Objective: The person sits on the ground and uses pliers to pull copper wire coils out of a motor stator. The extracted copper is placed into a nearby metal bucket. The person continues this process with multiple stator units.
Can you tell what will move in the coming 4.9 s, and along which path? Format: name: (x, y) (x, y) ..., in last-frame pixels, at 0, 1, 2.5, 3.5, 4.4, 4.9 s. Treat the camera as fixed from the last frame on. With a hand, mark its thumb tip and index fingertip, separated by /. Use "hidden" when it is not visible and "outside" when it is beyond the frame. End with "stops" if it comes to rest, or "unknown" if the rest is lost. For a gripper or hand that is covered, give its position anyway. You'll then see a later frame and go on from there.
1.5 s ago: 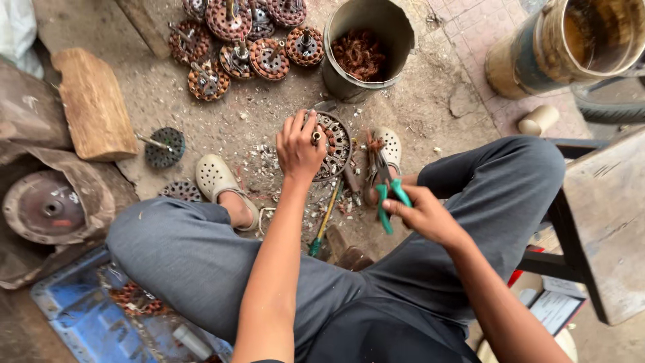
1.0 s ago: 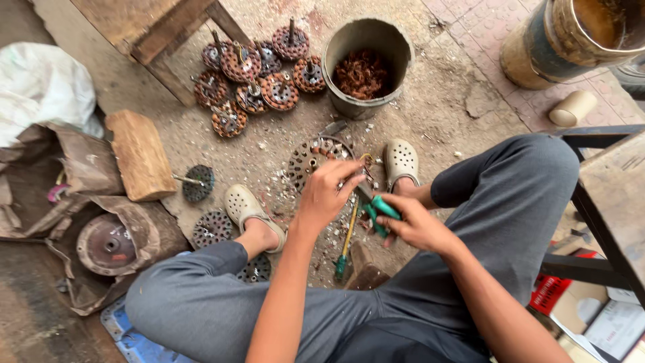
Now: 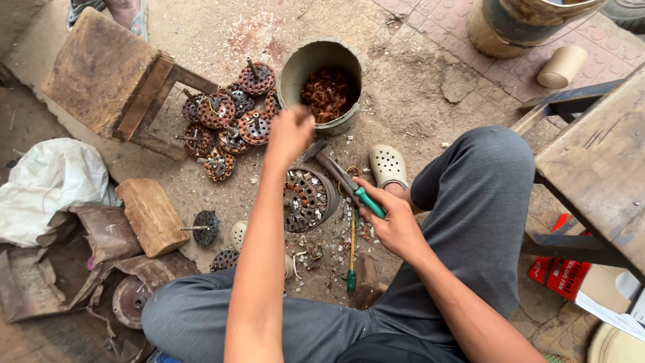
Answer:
green-handled pliers: (358, 191) (323, 204) (326, 140) (328, 191) (323, 182) (321, 191)
round slotted motor stator: (300, 200) (291, 183) (291, 180) (289, 180) (291, 181) (286, 184)
left hand: (313, 117)/(310, 109) (260, 172)/(258, 168) (275, 169)/(265, 167) (277, 169)/(263, 166) (275, 168)/(262, 165) (271, 171)/(259, 169)
right hand: (360, 209)/(355, 176) (333, 218)/(322, 195) (325, 154)/(326, 151) (335, 202)/(326, 186) (334, 181)/(322, 175) (336, 198)/(322, 185)

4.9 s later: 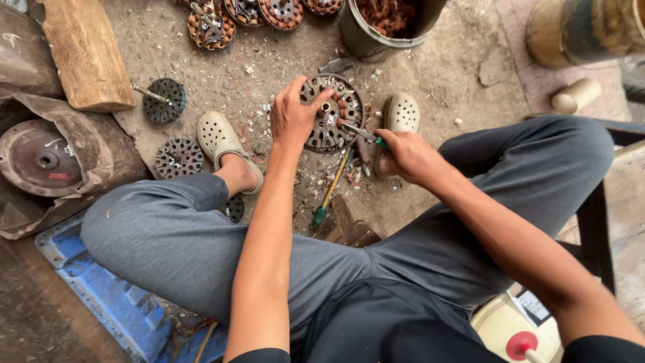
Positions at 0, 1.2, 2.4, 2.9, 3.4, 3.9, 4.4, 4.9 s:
green-handled pliers: (375, 139) (377, 139) (369, 138) (374, 141) (366, 137) (366, 142) (378, 133) (387, 121)
round slotted motor stator: (329, 113) (329, 112) (330, 114) (329, 114) (326, 115) (328, 118) (333, 112) (345, 111)
left hand: (331, 91)/(306, 80) (337, 93)/(312, 80) (336, 93)/(309, 80) (334, 94)/(310, 80) (335, 95)/(308, 82) (333, 100)/(310, 87) (338, 88)/(314, 76) (348, 86)/(321, 67)
right hand: (390, 154)/(378, 134) (387, 158)/(381, 132) (365, 152)/(370, 149) (376, 156)/(378, 138) (384, 155)/(381, 140) (365, 157)/(368, 153) (368, 150)/(387, 126) (400, 135)/(401, 105)

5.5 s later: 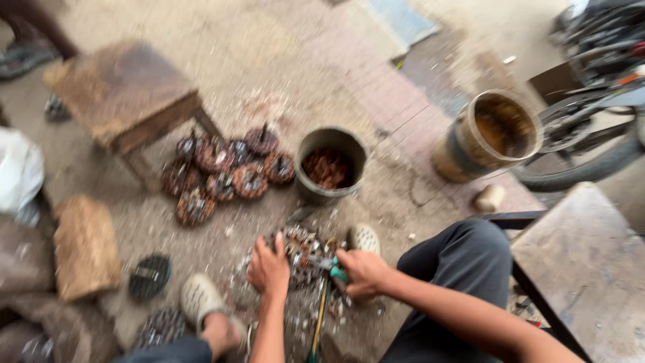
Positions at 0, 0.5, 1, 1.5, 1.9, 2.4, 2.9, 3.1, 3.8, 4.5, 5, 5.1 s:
green-handled pliers: (331, 265) (329, 284) stops
round slotted motor stator: (299, 256) (291, 272) (292, 268) (289, 266) (296, 269) stops
left hand: (279, 238)/(261, 239) (270, 254)/(253, 256) (270, 248)/(251, 251) (263, 245)/(254, 246) (271, 248)/(264, 249) stops
right hand: (339, 281)/(344, 264) (349, 308)/(340, 291) (339, 302)/(334, 290) (333, 297)/(321, 300) (335, 293)/(332, 278) (327, 290)/(336, 293) (322, 295)/(327, 292) (325, 313)/(330, 275) (344, 297)/(331, 260) (347, 307)/(335, 268) stops

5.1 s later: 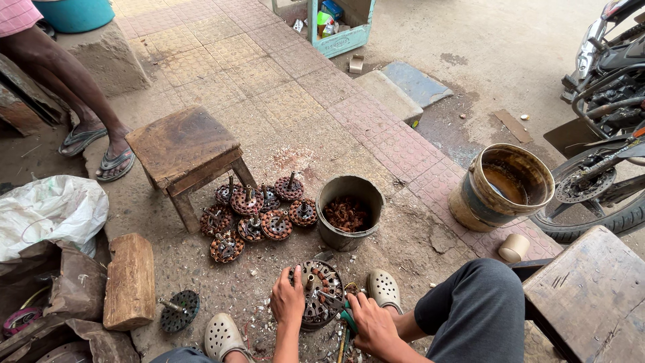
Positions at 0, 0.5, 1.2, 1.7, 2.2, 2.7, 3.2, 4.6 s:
round slotted motor stator: (315, 292) (318, 290) (318, 290) (318, 290) (317, 289) (317, 290) (316, 288) (317, 270)
left hand: (296, 268)/(288, 269) (296, 268)/(290, 269) (296, 267)/(289, 267) (296, 266)/(288, 267) (297, 266)/(289, 267) (296, 265)/(288, 266) (295, 264)/(289, 265) (296, 250)/(287, 253)
right hand: (360, 331)/(351, 294) (361, 333)/(351, 292) (363, 333)/(351, 292) (363, 336)/(354, 294) (354, 323)/(349, 291) (354, 322)/(351, 293) (360, 330)/(350, 290) (356, 291)/(352, 266)

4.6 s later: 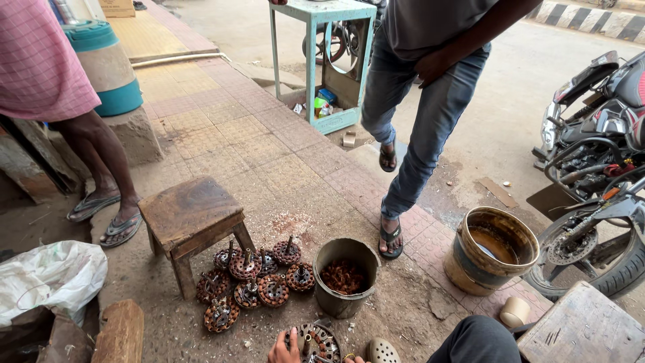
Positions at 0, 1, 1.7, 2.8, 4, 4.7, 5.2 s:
round slotted motor stator: (315, 347) outside outside outside outside outside (300, 359)
left hand: (294, 322)/(284, 327) outside (268, 337)/(234, 330) (276, 338)/(268, 340) (269, 334)/(259, 337) (265, 337)/(256, 341) (277, 330)/(268, 332)
right hand: outside/(351, 340) outside outside/(341, 357) outside outside outside/(305, 360) outside/(338, 359)

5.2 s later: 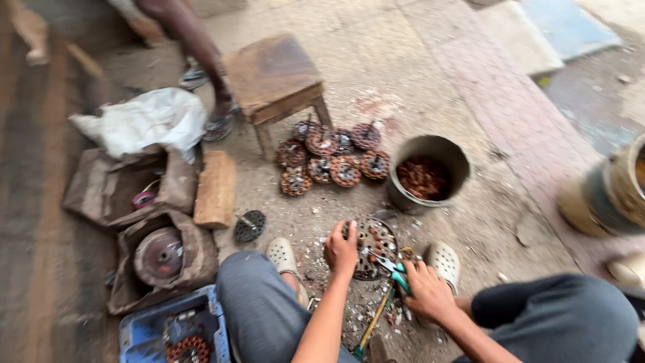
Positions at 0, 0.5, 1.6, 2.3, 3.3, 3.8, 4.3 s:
right hand: (410, 297)/(407, 263) (397, 276)/(412, 253) (420, 289)/(404, 280) (421, 297)/(405, 284) (383, 277)/(405, 283) (395, 278)/(398, 293) (400, 290)/(397, 297)

